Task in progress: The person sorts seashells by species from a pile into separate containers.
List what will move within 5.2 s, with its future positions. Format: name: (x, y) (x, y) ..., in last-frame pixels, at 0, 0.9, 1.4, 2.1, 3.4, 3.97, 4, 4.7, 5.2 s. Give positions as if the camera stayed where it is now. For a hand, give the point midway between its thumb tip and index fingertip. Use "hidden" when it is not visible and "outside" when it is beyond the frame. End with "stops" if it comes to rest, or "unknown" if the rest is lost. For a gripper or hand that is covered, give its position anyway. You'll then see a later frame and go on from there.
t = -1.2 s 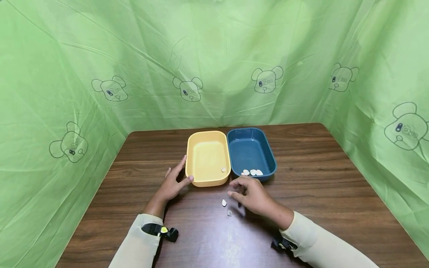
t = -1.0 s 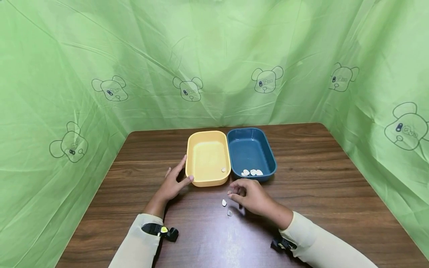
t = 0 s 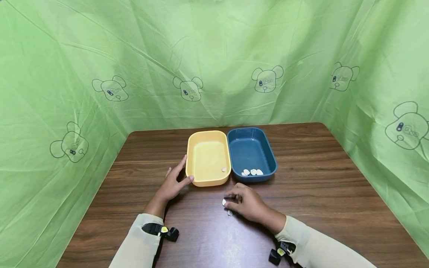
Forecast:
small white seashell: (224, 203) (224, 202) (224, 202) (224, 199) (223, 196) (221, 186) (221, 185) (218, 173) (217, 165)
right hand: (224, 203) (222, 203) (222, 206) (224, 203) (223, 199) (220, 190) (220, 189) (216, 176) (216, 168)

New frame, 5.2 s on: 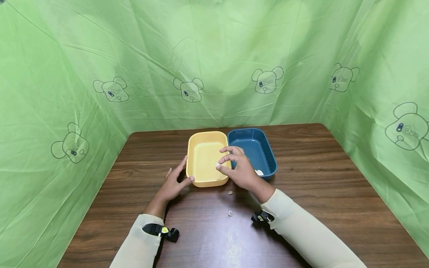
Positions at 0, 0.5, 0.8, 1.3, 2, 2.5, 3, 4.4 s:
right hand: (216, 168) (216, 163) (216, 159) (217, 159) (221, 168) (225, 181) (228, 191) (229, 209)

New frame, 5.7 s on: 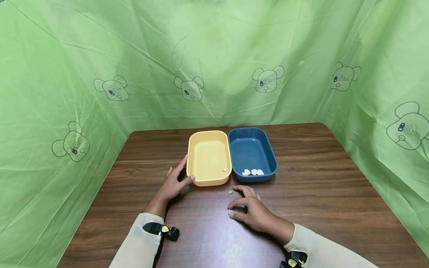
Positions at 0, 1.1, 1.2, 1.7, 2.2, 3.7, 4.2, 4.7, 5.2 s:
small grayish ribbed seashell: (231, 212) (230, 209) (230, 209) (230, 206) (228, 202) (221, 165) (220, 162) (222, 174) (222, 174)
right hand: (228, 216) (228, 213) (227, 212) (228, 208) (227, 206) (219, 167) (217, 163) (218, 162) (220, 167)

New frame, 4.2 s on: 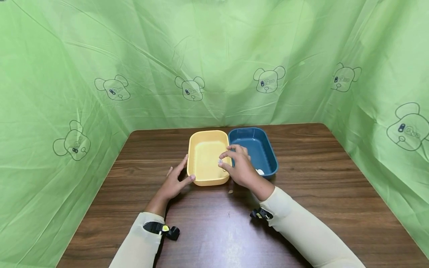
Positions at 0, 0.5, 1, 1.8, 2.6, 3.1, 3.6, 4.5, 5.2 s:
small grayish ribbed seashell: (221, 162) (223, 174) stops
right hand: (218, 162) (219, 161) (221, 166) (226, 175) (231, 189) (231, 195) stops

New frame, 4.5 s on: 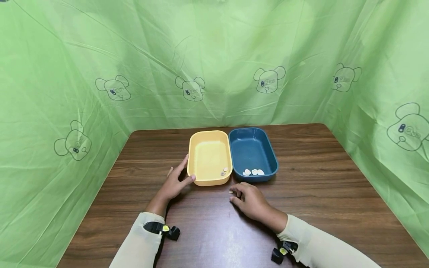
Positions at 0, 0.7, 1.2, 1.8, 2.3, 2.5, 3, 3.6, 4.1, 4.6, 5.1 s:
small beige seashell: (231, 192) (231, 192) (231, 192) (231, 191) (230, 191) (230, 191) (230, 189) (229, 183) (227, 174) (225, 173) (224, 168)
right hand: (230, 196) (229, 194) (229, 195) (231, 194) (231, 193) (230, 193) (230, 192) (228, 184) (227, 178) (223, 175) (222, 170)

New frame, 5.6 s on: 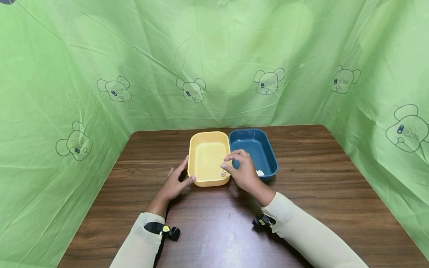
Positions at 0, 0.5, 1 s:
small beige seashell: (223, 163) (220, 161) (216, 177)

